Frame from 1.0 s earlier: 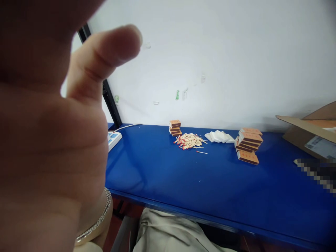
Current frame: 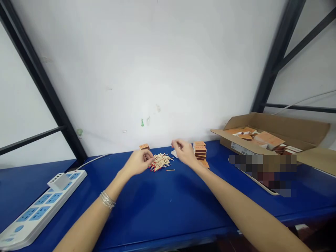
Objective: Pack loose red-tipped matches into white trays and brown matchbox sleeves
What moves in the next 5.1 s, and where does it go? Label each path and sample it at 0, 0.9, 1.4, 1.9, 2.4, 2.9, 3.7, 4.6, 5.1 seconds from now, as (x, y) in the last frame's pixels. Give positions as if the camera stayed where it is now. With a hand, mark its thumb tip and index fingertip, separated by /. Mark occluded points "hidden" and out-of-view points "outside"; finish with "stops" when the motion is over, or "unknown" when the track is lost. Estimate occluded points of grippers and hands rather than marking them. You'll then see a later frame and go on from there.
red-tipped match: (171, 170) (171, 170) (171, 170) (171, 170) (173, 172) hidden hidden (171, 169) (169, 182)
left hand: (155, 159)/(154, 160) (156, 164)/(155, 153) unknown
right hand: (174, 140)/(172, 145) (171, 156)/(171, 156) (172, 157)/(172, 156) (170, 162)/(171, 159) (177, 170)/(174, 172) (176, 166)/(173, 166) (172, 165)/(170, 166) (177, 165)/(175, 166) (173, 168)/(173, 167)

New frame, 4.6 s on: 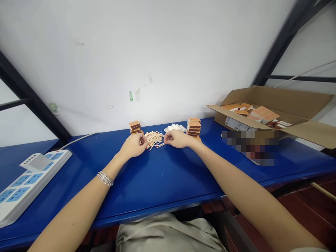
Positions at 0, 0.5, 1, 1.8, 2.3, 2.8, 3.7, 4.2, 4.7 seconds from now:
red-tipped match: (160, 146) (158, 162) stops
red-tipped match: hidden hidden (159, 146) (157, 156) stops
red-tipped match: hidden hidden hidden hidden hidden (159, 143) (157, 155) stops
left hand: (146, 143)/(146, 144) (146, 141)/(145, 144) (148, 142)/(147, 145) (151, 149)/(151, 151) (151, 146)/(150, 148) (149, 144)/(149, 147) (149, 143)/(149, 144) (153, 144)/(153, 144) (153, 145)/(152, 146)
right hand: (167, 143)/(165, 144) (164, 146)/(163, 145) (165, 146)/(164, 146) (163, 153)/(162, 154) (162, 148)/(162, 148) (165, 144)/(164, 146) (159, 152)/(159, 152) (158, 145)/(158, 146) (159, 144)/(158, 144)

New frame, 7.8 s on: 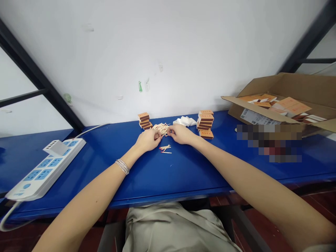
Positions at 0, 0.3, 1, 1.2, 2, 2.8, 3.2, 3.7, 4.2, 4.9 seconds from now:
red-tipped match: hidden (165, 139) (165, 138) (164, 143) (166, 146) hidden hidden hidden hidden hidden
red-tipped match: hidden hidden hidden hidden hidden hidden hidden hidden (167, 131) (164, 142)
right hand: (171, 134)/(169, 135) (170, 140)/(168, 141) (170, 140)/(169, 140) (169, 143)/(169, 143) (169, 142)/(167, 143) (164, 143)/(165, 144) (166, 137)/(165, 137) (169, 139)/(167, 138) (170, 132)/(168, 133) (171, 139)/(169, 140)

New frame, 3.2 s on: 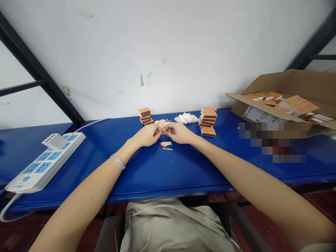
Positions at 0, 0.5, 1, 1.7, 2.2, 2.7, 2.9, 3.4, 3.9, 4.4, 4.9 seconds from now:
red-tipped match: hidden hidden (168, 127) (165, 139) (165, 139) (164, 142) (164, 142) hidden hidden hidden hidden
red-tipped match: hidden hidden hidden hidden hidden hidden hidden hidden (165, 132) (164, 140) (163, 139)
right hand: (167, 133)/(166, 134) (169, 135)/(168, 135) (171, 129)/(169, 129) (172, 136)/(170, 136) (174, 135)/(171, 136) (169, 140)/(166, 142) (168, 137)/(166, 137) (167, 132)/(166, 133) (168, 132)/(167, 133) (169, 138)/(168, 138) (170, 138)/(167, 138)

